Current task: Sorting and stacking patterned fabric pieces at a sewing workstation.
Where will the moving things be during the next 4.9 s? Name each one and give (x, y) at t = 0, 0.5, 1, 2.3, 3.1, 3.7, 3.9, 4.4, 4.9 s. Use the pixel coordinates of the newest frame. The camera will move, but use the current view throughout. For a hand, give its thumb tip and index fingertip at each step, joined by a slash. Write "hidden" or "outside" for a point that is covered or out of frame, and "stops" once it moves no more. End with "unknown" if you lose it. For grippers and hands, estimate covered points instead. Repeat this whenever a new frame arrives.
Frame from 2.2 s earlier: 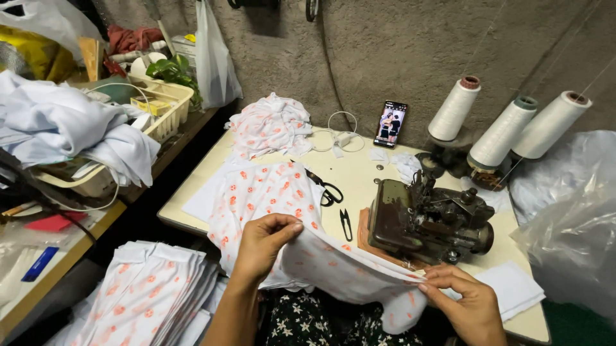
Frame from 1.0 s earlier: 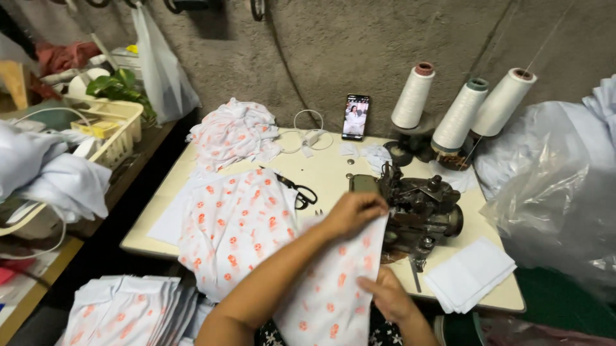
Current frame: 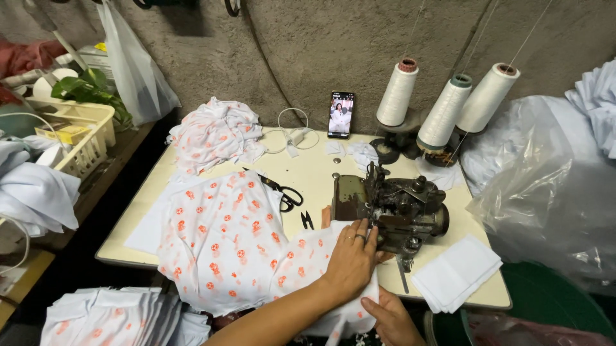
white fabric piece with orange print: (322, 269) (336, 271) (343, 265) (321, 233) (368, 271) (330, 257) (301, 248) (243, 269) (248, 269)
left hand: (384, 251)/(375, 225) (376, 245)/(368, 223) (366, 207)/(365, 186) (291, 176)/(291, 179) (308, 233)/(304, 234) (253, 162)/(255, 161) (212, 164)/(214, 172) (219, 229)/(215, 227) (258, 211)/(259, 213)
right hand: (362, 301)/(354, 282) (361, 302)/(351, 285) (361, 303)/(350, 286) (331, 251)/(332, 254) (435, 260)/(427, 257) (435, 280)/(428, 278) (378, 344)/(368, 330) outside (281, 278)/(281, 268)

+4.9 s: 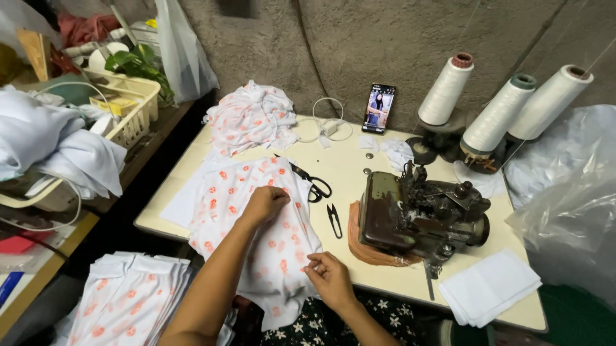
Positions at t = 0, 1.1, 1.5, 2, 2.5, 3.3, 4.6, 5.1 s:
white fabric piece with orange print: (274, 255) (273, 255) (272, 257) (277, 253) (274, 262) (337, 284) (343, 275) (344, 272)
left hand: (288, 199)/(288, 201) (281, 200)/(281, 199) (288, 223)/(276, 228) (288, 203)/(281, 196) (285, 207)/(272, 217) (283, 229)/(285, 229) (403, 240)/(397, 229) (416, 266)/(409, 234)
right hand: (306, 268)/(307, 258) (303, 259)/(312, 247) (302, 260)/(310, 249) (304, 260)/(312, 250) (306, 268)/(313, 266) (396, 288)/(395, 284) (377, 301)/(367, 295) (386, 314)/(377, 296)

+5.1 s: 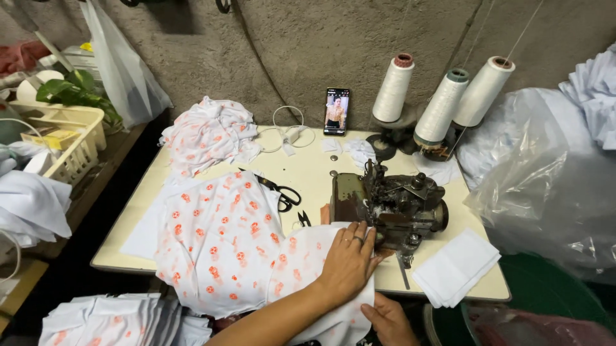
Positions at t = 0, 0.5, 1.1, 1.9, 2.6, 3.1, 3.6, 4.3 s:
white fabric piece with orange print: (318, 274) (328, 274) (342, 266) (344, 244) (313, 248) (373, 271) (363, 323) (342, 311)
left hand: (383, 256)/(373, 227) (371, 248)/(370, 226) (361, 211)/(363, 192) (344, 161)/(341, 164) (275, 204)/(267, 220) (311, 255)/(305, 253) (358, 308)/(370, 296) (329, 289)/(331, 262)
right hand: (362, 308)/(353, 292) (362, 304)/(354, 289) (365, 296)/(358, 283) (363, 287)/(355, 271) (339, 260)/(330, 256) (432, 266)/(426, 259) (439, 306)/(424, 288) (347, 287)/(340, 280)

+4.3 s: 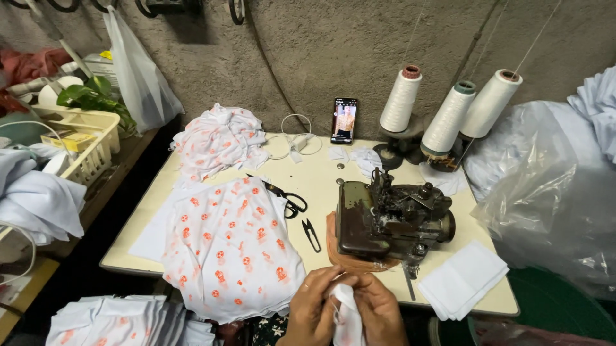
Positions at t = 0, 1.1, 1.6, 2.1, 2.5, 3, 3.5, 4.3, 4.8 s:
white fabric piece with orange print: (346, 317) (305, 266) (301, 251) (298, 256) (297, 251) (300, 246) (296, 248) (326, 258) (318, 255)
left hand: (334, 295)/(336, 268) (365, 239)/(370, 234) (366, 257)/(373, 243) (371, 261)/(379, 243) (373, 254)/(382, 236) (376, 253)/(380, 237) (373, 254)/(379, 240) (325, 248)/(337, 230) (380, 253)/(381, 237)
right hand: (351, 294)/(345, 287) (355, 265)/(351, 266) (377, 260)/(382, 240) (374, 273)/(373, 275) (372, 272)/(368, 264) (364, 275)/(369, 276) (363, 273)/(371, 272) (359, 285)/(354, 275) (363, 295)/(357, 286)

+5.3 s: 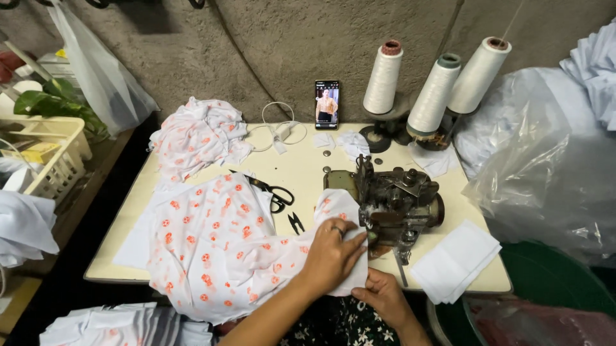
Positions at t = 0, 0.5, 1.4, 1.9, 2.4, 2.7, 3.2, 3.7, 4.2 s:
right hand: (352, 292)/(345, 278) (351, 290)/(345, 277) (350, 286)/(344, 277) (351, 277)/(344, 270) (353, 276)/(346, 269) (355, 273)/(348, 274) (355, 272)/(348, 271) (358, 272)/(355, 276) (358, 272)/(355, 270)

